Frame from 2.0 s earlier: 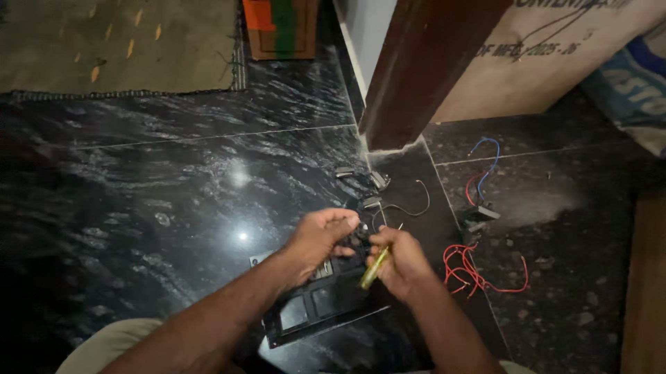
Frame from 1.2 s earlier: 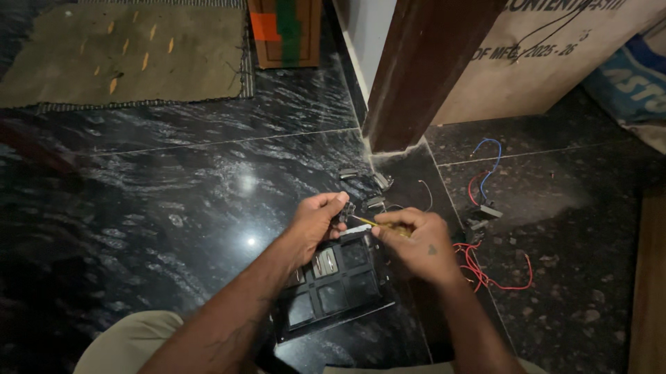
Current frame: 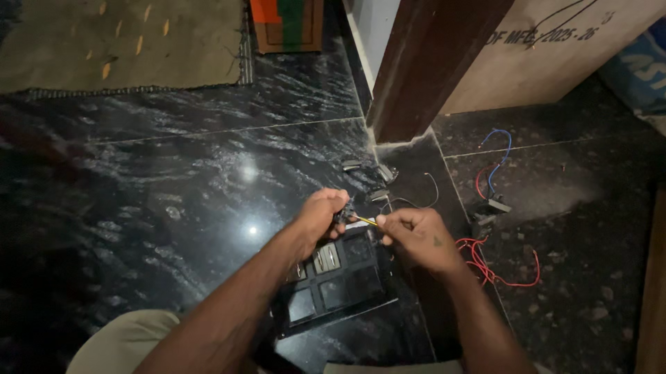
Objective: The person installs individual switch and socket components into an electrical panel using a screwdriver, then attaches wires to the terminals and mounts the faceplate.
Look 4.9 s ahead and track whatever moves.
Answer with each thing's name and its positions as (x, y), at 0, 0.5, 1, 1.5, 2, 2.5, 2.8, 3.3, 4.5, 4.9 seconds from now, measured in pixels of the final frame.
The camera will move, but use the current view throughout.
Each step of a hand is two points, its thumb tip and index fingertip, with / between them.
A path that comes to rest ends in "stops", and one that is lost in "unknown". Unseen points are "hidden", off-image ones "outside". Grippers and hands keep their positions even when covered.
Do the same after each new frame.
yellow tester screwdriver: (377, 223) (385, 224) (379, 220) (387, 221) (382, 217) (391, 220) (395, 214) (394, 213) (378, 214) (376, 219)
left hand: (344, 194)/(348, 203) (345, 190)/(348, 198) (347, 194)/(351, 199) (347, 190)/(350, 197) (347, 190)/(351, 196) (348, 190)/(351, 194) (346, 183)/(350, 189) (350, 188)/(353, 196) (342, 193)/(350, 199) (338, 192)/(344, 198)
right hand: (379, 223)/(380, 232) (374, 232)/(381, 219) (382, 221)/(390, 233) (379, 230)/(385, 222) (383, 224)/(383, 215) (382, 227)/(384, 217) (386, 221)/(390, 212) (383, 220)/(389, 205) (371, 221)/(379, 208) (365, 222)/(373, 209)

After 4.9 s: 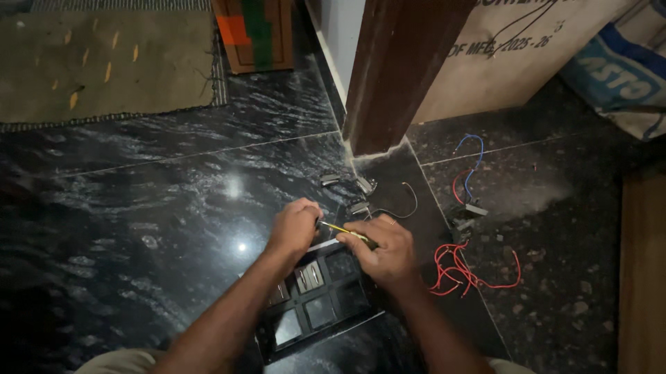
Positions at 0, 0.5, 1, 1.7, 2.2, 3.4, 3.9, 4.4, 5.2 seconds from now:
yellow tester screwdriver: (352, 235) (356, 242) (357, 240) (359, 231) (361, 230) (356, 232) (349, 236) (352, 241) (371, 229)
black modular switch panel: (317, 299) (317, 299) (317, 299) (317, 299) (317, 299) (317, 282) (314, 278) (313, 276) (316, 281)
small grey switch module: (318, 223) (325, 231) (324, 232) (326, 223) (340, 226) (338, 234) (336, 233) (332, 236) (335, 246)
left hand: (315, 209)/(321, 215) (319, 215)/(325, 223) (319, 214)/(327, 219) (325, 204)/(332, 207) (349, 224)/(340, 218) (326, 213)/(322, 225) (324, 211)/(323, 222) (324, 214)/(320, 229) (334, 232)/(328, 240)
right hand: (341, 238)/(348, 225) (346, 241)/(351, 236) (349, 242)/(354, 238) (353, 235)/(358, 229) (334, 241)/(343, 220) (328, 243)/(348, 230) (334, 240)/(339, 233) (339, 251)/(337, 229) (340, 261)/(361, 247)

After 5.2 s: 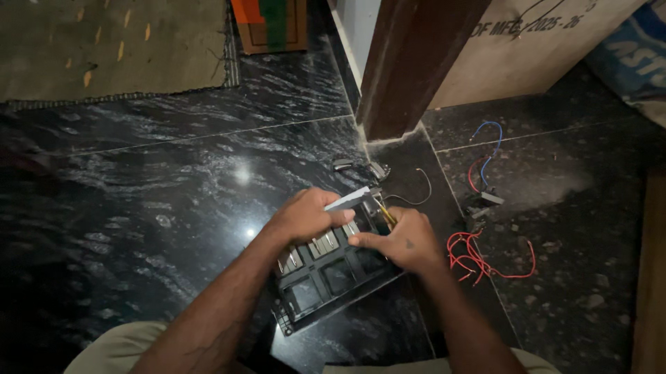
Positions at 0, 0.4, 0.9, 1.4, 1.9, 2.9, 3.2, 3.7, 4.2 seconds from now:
yellow tester screwdriver: (386, 213) (380, 217) (381, 219) (384, 220) (395, 217) (378, 223) (367, 227) stops
black modular switch panel: (330, 262) (325, 264) (322, 260) (324, 262) (330, 267) (317, 257) stops
small grey switch module: (350, 229) (346, 229) (345, 230) (343, 231) (351, 227) (341, 233) (338, 237) hidden hidden
left hand: (349, 214)/(342, 222) (342, 205)/(335, 219) (343, 204)/(335, 218) (349, 208)/(340, 225) (364, 237)/(351, 228) (350, 230)/(340, 218) (346, 232)/(339, 221) (353, 233)/(341, 220) (355, 237)/(341, 222)
right hand: (354, 243)/(375, 231) (351, 249)/(372, 238) (346, 249)/(368, 238) (345, 246)/(367, 238) (361, 249)/(370, 233) (342, 246)/(356, 236) (335, 248)/(351, 235) (336, 246)/(372, 238) (342, 246)/(373, 238)

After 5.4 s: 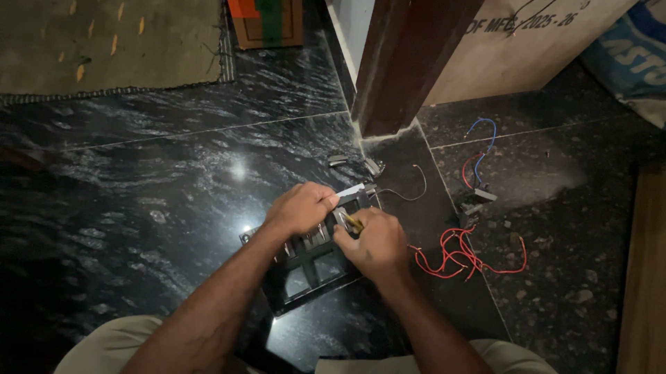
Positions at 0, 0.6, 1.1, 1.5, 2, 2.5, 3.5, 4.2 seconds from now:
yellow tester screwdriver: (353, 222) (357, 225) (369, 216) (371, 219) (365, 229) (360, 233) (377, 180) (393, 196)
black modular switch panel: (311, 251) (310, 251) (312, 250) (312, 252) (310, 253) (310, 254) (316, 276) (319, 275)
small grey switch module: (341, 218) (337, 222) (337, 224) (339, 225) (341, 228) (341, 231) (345, 256) (346, 252)
small grey switch module: (369, 189) (369, 189) (369, 189) (369, 189) (369, 189) (369, 189) (364, 190) (354, 193)
left hand: (335, 198)/(335, 202) (335, 199)/(328, 211) (338, 201)/(330, 212) (335, 261)/(331, 217) (341, 254)/(333, 218) (334, 260)/(334, 222) (340, 243)/(332, 238) (360, 204)/(367, 173)
right hand: (335, 228)/(352, 224) (334, 237)/(348, 227) (337, 243)/(369, 225) (341, 241)/(370, 229) (342, 243)/(372, 225) (341, 244)/(374, 231) (356, 196)/(379, 181) (359, 206)/(377, 182)

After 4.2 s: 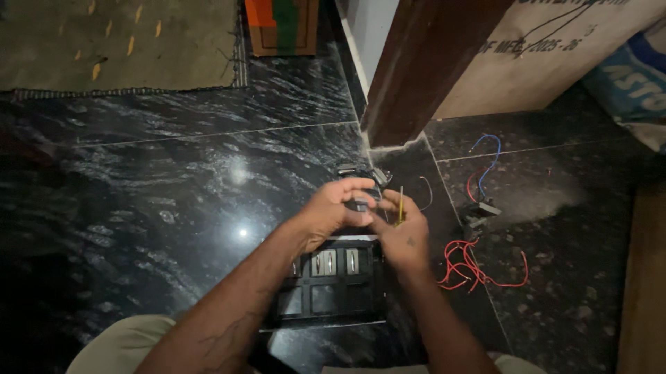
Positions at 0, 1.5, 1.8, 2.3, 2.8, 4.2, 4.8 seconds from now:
small grey switch module: (364, 204) (350, 195) (356, 194) (360, 195) stops
left hand: (369, 214)/(377, 184) (345, 173)/(363, 175) (349, 174)/(367, 169) (354, 174)/(374, 172) (356, 173)/(378, 174) stops
right hand: (368, 216)/(386, 194) (393, 212)/(396, 207) (398, 212)/(399, 205) (402, 219)/(406, 206) (405, 215)/(400, 217) (402, 215)/(405, 216) (399, 216)/(405, 207)

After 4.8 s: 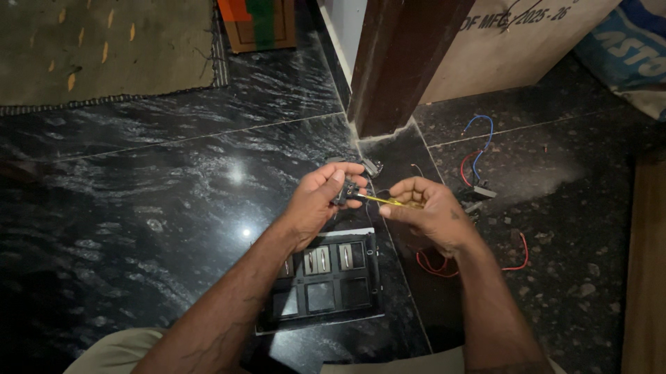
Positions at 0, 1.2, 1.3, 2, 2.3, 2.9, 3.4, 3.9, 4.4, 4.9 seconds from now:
yellow tester screwdriver: (389, 203) (376, 197) (370, 197) (371, 197) (386, 195) (388, 196) (381, 194) (380, 198) (375, 195) (372, 195)
right hand: (387, 208)/(392, 198) (380, 195)/(382, 208) (378, 203)/(379, 203) (373, 205)/(372, 201) (383, 202)/(386, 193) (377, 208)/(384, 194) (385, 193)/(385, 192) (376, 201)/(382, 194) (378, 191)/(381, 210) (379, 199)/(384, 205)

